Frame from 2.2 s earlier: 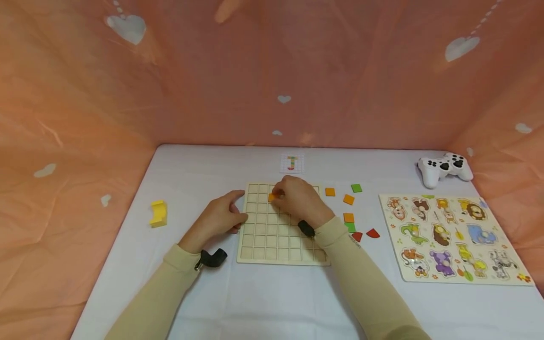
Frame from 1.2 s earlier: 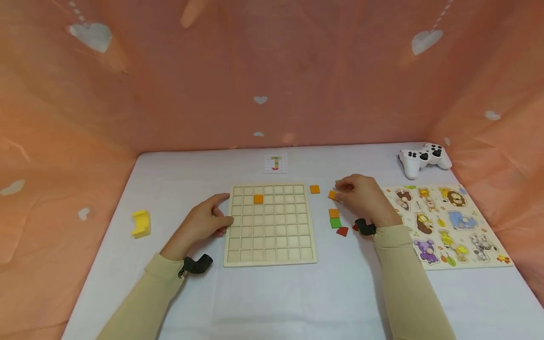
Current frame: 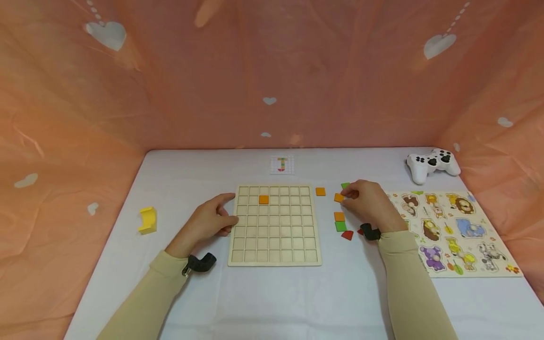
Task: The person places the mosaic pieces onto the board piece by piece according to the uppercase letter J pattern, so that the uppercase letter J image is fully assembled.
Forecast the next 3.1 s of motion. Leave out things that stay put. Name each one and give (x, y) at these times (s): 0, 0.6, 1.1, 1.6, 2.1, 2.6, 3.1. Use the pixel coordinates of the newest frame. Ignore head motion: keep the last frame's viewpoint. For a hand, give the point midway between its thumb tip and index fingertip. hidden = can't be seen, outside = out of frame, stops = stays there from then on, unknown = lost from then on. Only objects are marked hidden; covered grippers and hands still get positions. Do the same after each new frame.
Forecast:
orange square tile: (338, 197) (303, 195) (285, 198) stops
right hand: (339, 200) (304, 197) (284, 199) (285, 199) (285, 200) (285, 200) (316, 187)

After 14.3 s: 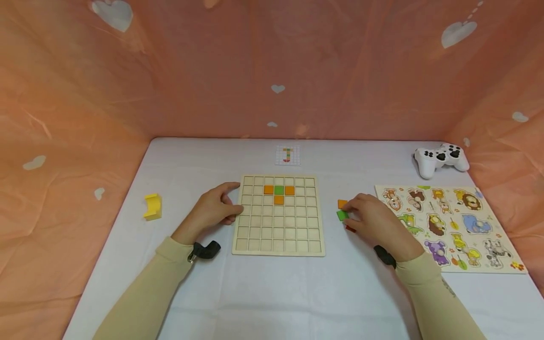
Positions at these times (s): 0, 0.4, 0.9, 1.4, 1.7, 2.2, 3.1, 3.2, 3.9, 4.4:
green square tile: (342, 215) (341, 214) (341, 214) (323, 210) (290, 207) (279, 209) stops
right hand: (341, 217) (341, 216) (339, 216) (321, 212) (290, 210) (278, 212) (276, 212) (277, 212) (278, 211) (308, 200)

